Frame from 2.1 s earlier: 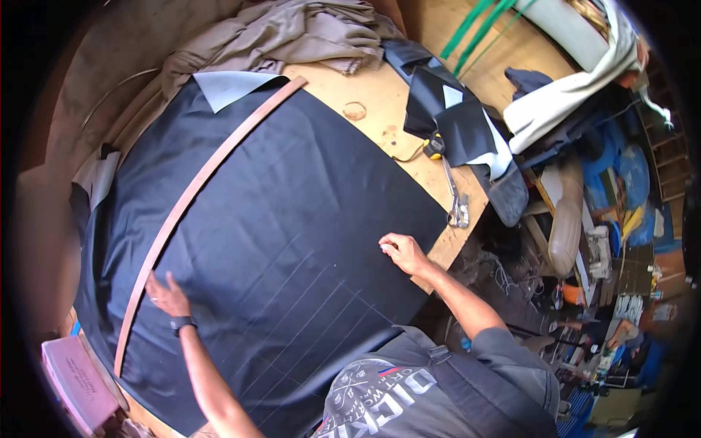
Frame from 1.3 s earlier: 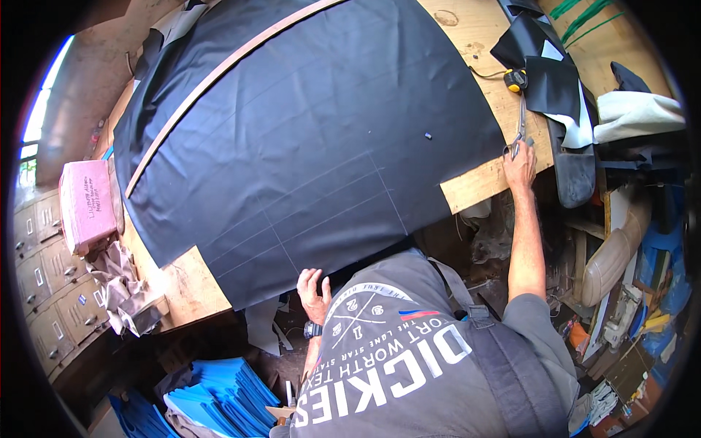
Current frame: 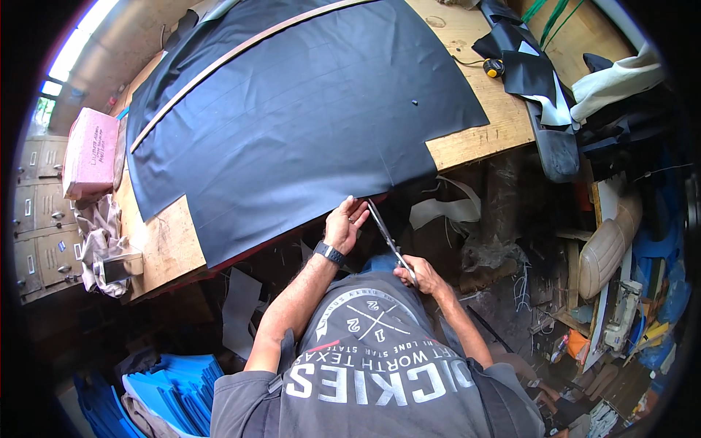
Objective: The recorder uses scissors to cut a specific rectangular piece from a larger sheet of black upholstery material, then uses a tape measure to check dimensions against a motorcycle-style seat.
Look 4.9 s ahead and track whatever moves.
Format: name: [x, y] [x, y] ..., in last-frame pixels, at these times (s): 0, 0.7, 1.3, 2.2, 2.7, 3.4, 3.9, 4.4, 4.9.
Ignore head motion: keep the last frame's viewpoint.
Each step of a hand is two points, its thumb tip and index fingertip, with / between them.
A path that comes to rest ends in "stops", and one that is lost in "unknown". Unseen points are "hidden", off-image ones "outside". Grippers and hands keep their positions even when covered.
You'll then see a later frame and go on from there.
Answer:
large metal scissors: [391, 242] [409, 226] [402, 209] [386, 165] [383, 153] [357, 99] [339, 67] [334, 56] [336, 58]
left hand: [349, 198]/[355, 200] [349, 201]/[352, 205] [350, 204]/[353, 208] [350, 215]/[356, 219] [383, 199]/[387, 177] [379, 212]/[395, 186] stops
right hand: [393, 269]/[402, 273] [408, 248]/[416, 257] [400, 231]/[412, 243] [384, 195]/[403, 212] [383, 187]/[402, 209] [358, 133]/[378, 151] [340, 95]/[359, 113] [332, 77]/[351, 92] [335, 80]/[352, 92]

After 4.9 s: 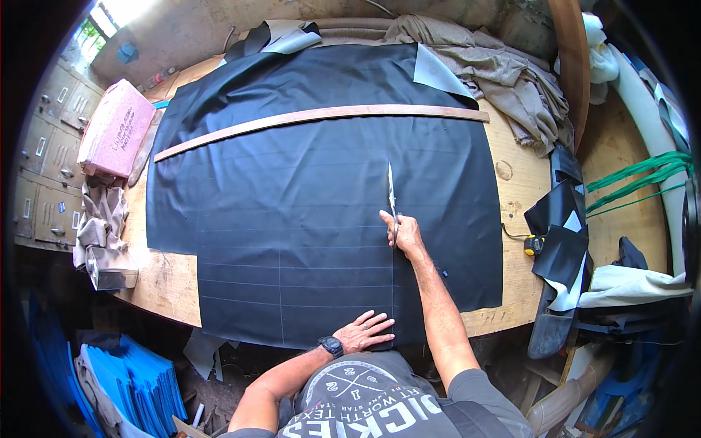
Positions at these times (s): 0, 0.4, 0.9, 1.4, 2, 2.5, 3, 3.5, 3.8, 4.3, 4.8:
large metal scissors: [392, 204] [413, 191] [425, 168] [408, 164] [393, 164] [384, 160] [386, 159] [385, 160] [378, 165] [380, 163] [369, 162]
left hand: [373, 351]/[393, 334] [398, 262]/[398, 240] [399, 267]/[398, 241] [400, 265]/[399, 241] [402, 264]/[401, 241] [407, 260]/[404, 236] [390, 262]/[384, 243] [290, 292]/[281, 283] [319, 237]/[311, 224] [310, 244]/[301, 230] [342, 228]/[331, 206]
right hand: [380, 213]/[391, 231] [417, 200]/[426, 217] [443, 179]/[460, 173] [429, 174]/[445, 163] [411, 174]/[428, 162] [403, 173]/[416, 157] [409, 176]/[416, 159] [411, 177]/[416, 159] [401, 182]/[408, 162] [404, 180]/[412, 161] [383, 173]/[404, 159]

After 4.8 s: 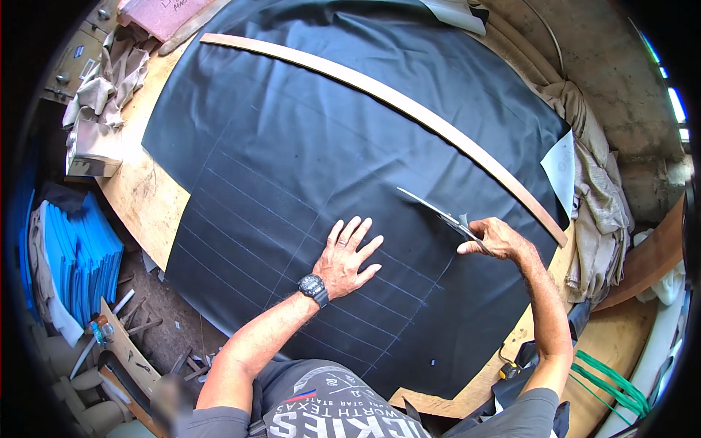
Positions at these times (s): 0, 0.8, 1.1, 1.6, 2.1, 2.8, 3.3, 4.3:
large metal scissors: [450, 221] [419, 198] [411, 194] [388, 176] [364, 163] [346, 151] [321, 135] [290, 118]
left hand: [376, 267]/[380, 238] [378, 269]/[382, 241] [380, 269]/[384, 242] [381, 269]/[384, 242] [384, 269]/[387, 242] [384, 269]/[388, 243] [386, 270]/[390, 244] [389, 270]/[394, 246]
right hand: [458, 251]/[483, 244] [427, 231]/[456, 226] [417, 222]/[444, 221] [394, 205]/[422, 204] [367, 189]/[399, 190] [347, 173]/[382, 175] [321, 158]/[357, 161] [285, 135]/[320, 139]

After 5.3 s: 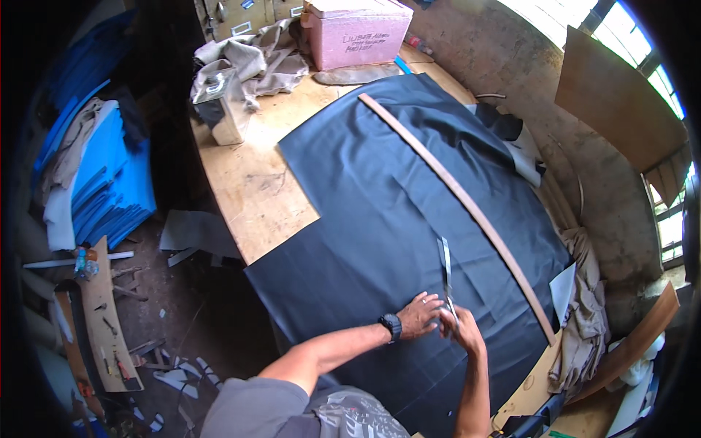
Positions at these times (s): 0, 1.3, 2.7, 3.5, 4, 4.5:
large metal scissors: [448, 287] [299, 241] [338, 215] [366, 193] [375, 185] [374, 188]
left hand: [432, 329]/[440, 315] [302, 195]/[311, 187] stops
right hand: [442, 309]/[444, 322] [285, 239]/[274, 253] [319, 213]/[311, 230] [350, 188]/[339, 210] [360, 182]/[348, 204] [361, 184]/[349, 204]

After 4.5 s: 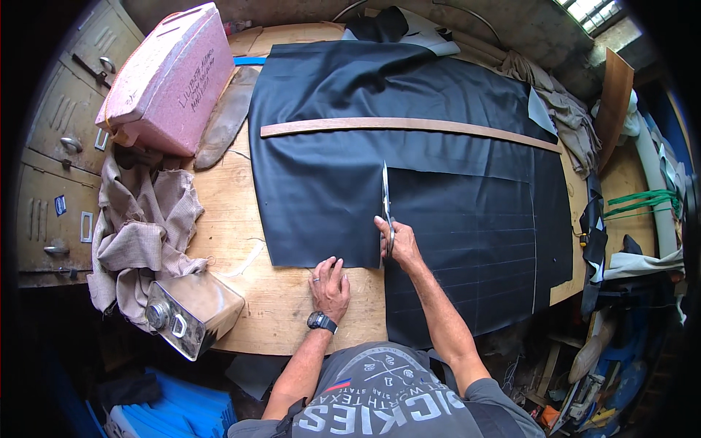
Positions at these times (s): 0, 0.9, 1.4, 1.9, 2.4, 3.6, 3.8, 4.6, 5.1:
large metal scissors: [387, 207] [433, 289] [464, 254] [434, 177] [433, 173] [441, 187] [490, 241] [464, 371] [466, 353]
rectangular piece of black upholstery vinyl: [463, 247] [483, 265] [480, 259] [482, 250] [476, 246] [481, 254] [479, 255] [488, 272] [485, 276]
left hand: [344, 278]/[340, 261] [399, 276]/[395, 270] [399, 232]/[381, 224] [403, 232]/[399, 218] [405, 233]/[400, 217] [402, 231]/[395, 212] [397, 239]/[382, 230] [380, 317]/[375, 310] [376, 316]/[371, 310]
right hand: [377, 218]/[384, 238] [423, 313]/[426, 320] [466, 279]/[478, 274] [451, 199]/[460, 178] [449, 190]/[465, 173] [453, 208]/[469, 198] [494, 264]/[502, 269] [464, 394]/[466, 395] [464, 373]/[462, 377]

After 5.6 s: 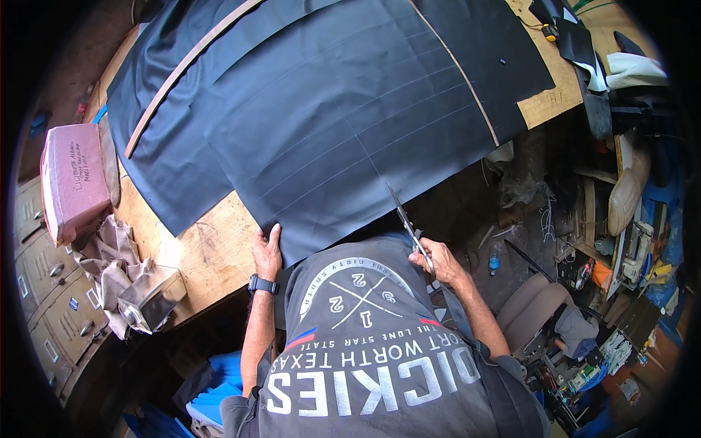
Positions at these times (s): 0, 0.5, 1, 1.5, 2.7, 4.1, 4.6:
large metal scissors: [407, 224] [401, 211] [390, 190] [380, 170] [345, 115] [312, 67] [307, 62]
rectangular piece of black upholstery vinyl: [350, 125] [348, 122] [343, 114] [344, 113] [336, 102] stops
right hand: [408, 258]/[421, 258] [400, 244]/[418, 247] [390, 220]/[408, 229] [378, 199]/[401, 210] [341, 138]/[365, 153] [307, 87]/[329, 97] [302, 79]/[326, 92]

